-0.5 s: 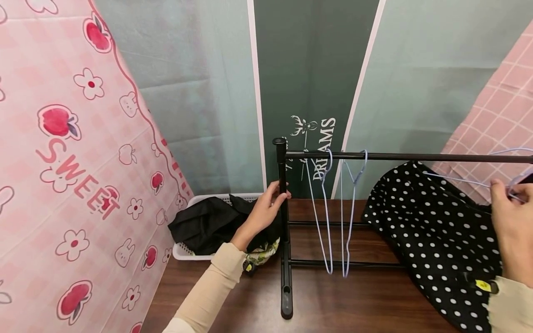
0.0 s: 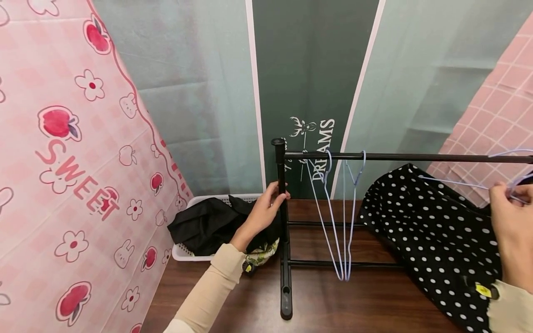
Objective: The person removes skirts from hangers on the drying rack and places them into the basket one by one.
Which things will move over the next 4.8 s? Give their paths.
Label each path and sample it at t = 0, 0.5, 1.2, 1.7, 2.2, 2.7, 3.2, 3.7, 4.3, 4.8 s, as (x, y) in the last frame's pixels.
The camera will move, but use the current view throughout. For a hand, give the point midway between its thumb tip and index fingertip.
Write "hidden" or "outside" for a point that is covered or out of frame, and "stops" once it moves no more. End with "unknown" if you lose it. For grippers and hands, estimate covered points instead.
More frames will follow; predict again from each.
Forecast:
light blue wire hanger: (506, 190) (504, 190) (498, 191) (490, 192) (478, 184) (466, 200) (447, 206) (438, 186) (424, 183) (410, 182)
black polka dot skirt: (443, 240) (438, 243) (429, 247) (422, 246) (418, 242) (408, 255) (404, 259) (405, 244) (401, 243) (397, 243)

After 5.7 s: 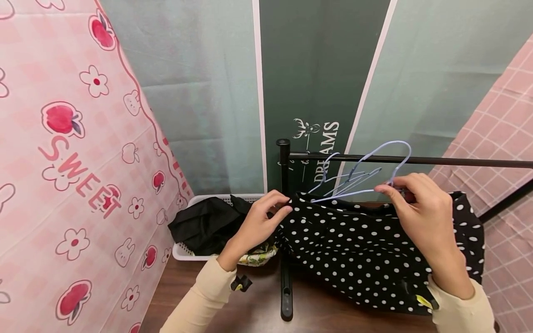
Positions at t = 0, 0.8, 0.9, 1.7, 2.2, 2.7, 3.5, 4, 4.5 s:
light blue wire hanger: (389, 188) (367, 191) (363, 192) (340, 188) (326, 186) (313, 184) (292, 179) (278, 178) (265, 179)
black polka dot skirt: (375, 250) (342, 254) (338, 254) (314, 250) (301, 246) (285, 243) (268, 237) (259, 236) (246, 237)
left hand: (298, 208) (275, 207) (272, 207) (251, 201) (239, 196) (229, 191) (211, 184) (198, 182) (184, 180)
right hand: (393, 190) (371, 197) (368, 198) (342, 192) (328, 192) (316, 188) (296, 183) (282, 183) (268, 184)

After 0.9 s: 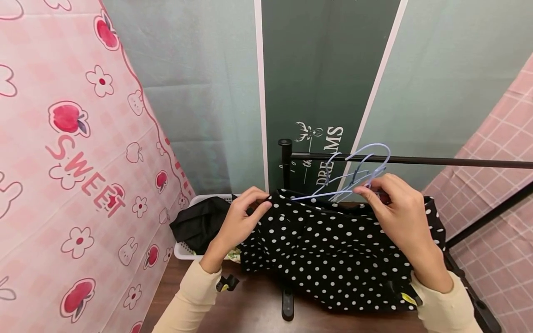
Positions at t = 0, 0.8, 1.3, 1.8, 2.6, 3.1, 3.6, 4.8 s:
light blue wire hanger: (366, 189) (343, 185) (329, 183) (317, 181) (296, 177) (282, 176) (270, 177) (241, 180)
black polka dot skirt: (342, 250) (319, 245) (306, 242) (289, 240) (273, 234) (263, 233) (251, 234) (230, 236)
left hand: (276, 204) (255, 198) (243, 194) (233, 189) (215, 183) (202, 180) (188, 179) (157, 175)
right hand: (371, 194) (346, 189) (331, 189) (320, 185) (300, 180) (286, 181) (273, 182) (244, 187)

